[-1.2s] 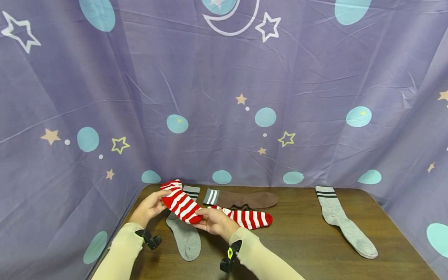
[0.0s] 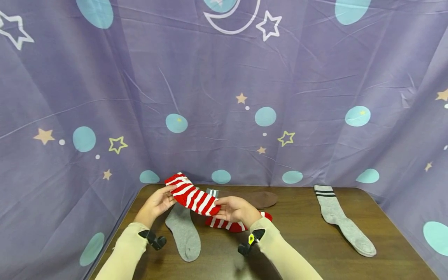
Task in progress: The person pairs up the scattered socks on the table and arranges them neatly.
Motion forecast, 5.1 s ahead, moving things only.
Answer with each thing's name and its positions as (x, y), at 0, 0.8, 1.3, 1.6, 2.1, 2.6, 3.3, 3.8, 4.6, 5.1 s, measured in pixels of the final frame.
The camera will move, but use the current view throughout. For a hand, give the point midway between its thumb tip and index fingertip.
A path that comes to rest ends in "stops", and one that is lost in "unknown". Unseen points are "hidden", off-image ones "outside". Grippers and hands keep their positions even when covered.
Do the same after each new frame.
red and white striped sock: (192, 197) (202, 198) (206, 198) (207, 198) (208, 199) (209, 199) (213, 198) (216, 199) (223, 198) (226, 196)
left hand: (172, 186) (179, 189) (181, 189) (181, 189) (181, 189) (182, 190) (186, 192) (188, 191) (194, 192) (195, 194)
right hand: (208, 203) (220, 201) (226, 199) (227, 198) (229, 197) (231, 194) (235, 190) (237, 189) (245, 188) (249, 189)

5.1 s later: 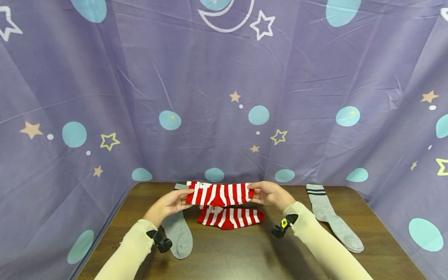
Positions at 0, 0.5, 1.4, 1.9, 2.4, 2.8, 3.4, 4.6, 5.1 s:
red and white striped sock: (219, 194) (223, 195) (227, 201) (227, 203) (228, 206) (228, 208) (229, 211) stops
left hand: (188, 192) (192, 193) (194, 197) (196, 198) (196, 199) (197, 200) (198, 202) (199, 204) (198, 205)
right hand: (242, 187) (245, 187) (248, 192) (249, 193) (248, 195) (248, 197) (249, 199) (248, 202) (248, 203)

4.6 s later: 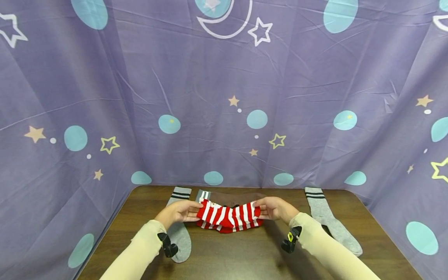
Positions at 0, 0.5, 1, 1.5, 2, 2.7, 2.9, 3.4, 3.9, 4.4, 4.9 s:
left hand: (198, 207) (197, 208) (197, 210) (195, 213) (196, 214) stops
right hand: (247, 205) (247, 206) (247, 208) (249, 211) (250, 212) (251, 214) (250, 212) (250, 216) stops

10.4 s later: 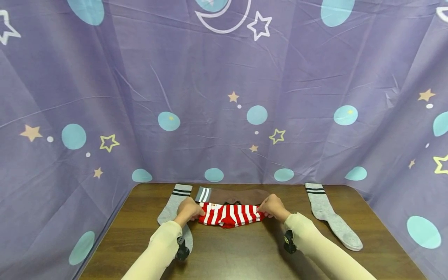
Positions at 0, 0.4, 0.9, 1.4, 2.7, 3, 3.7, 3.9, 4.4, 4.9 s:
gray sock with black stripes: (330, 217) (330, 217) (330, 217) (330, 217) (330, 217) (331, 210) (326, 211) (323, 210) (312, 209) (304, 212)
left hand: (195, 214) (195, 207) (220, 183) (271, 194) (311, 216) (311, 215) (307, 214) (304, 213) (291, 207) (286, 204)
right hand: (254, 211) (259, 210) (279, 192) (304, 185) unknown

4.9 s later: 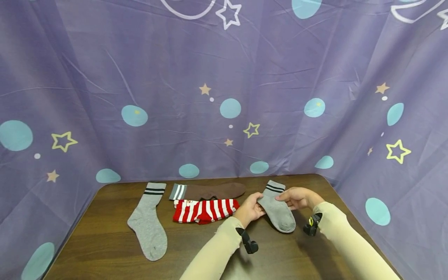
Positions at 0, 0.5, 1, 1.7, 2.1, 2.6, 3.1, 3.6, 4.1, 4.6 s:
gray sock with black stripes: (274, 205) (271, 209) (273, 213) (275, 211) (272, 208) (268, 203) (264, 196) (260, 188) (255, 187) (251, 185)
left hand: (261, 197) (260, 196) (260, 197) (259, 196) (260, 189) (255, 185) (244, 183) (240, 174) (234, 174) (231, 178)
right hand: (271, 200) (270, 210) (275, 218) (277, 220) (277, 217) (274, 214) (272, 204) (272, 195) (272, 193) (269, 189)

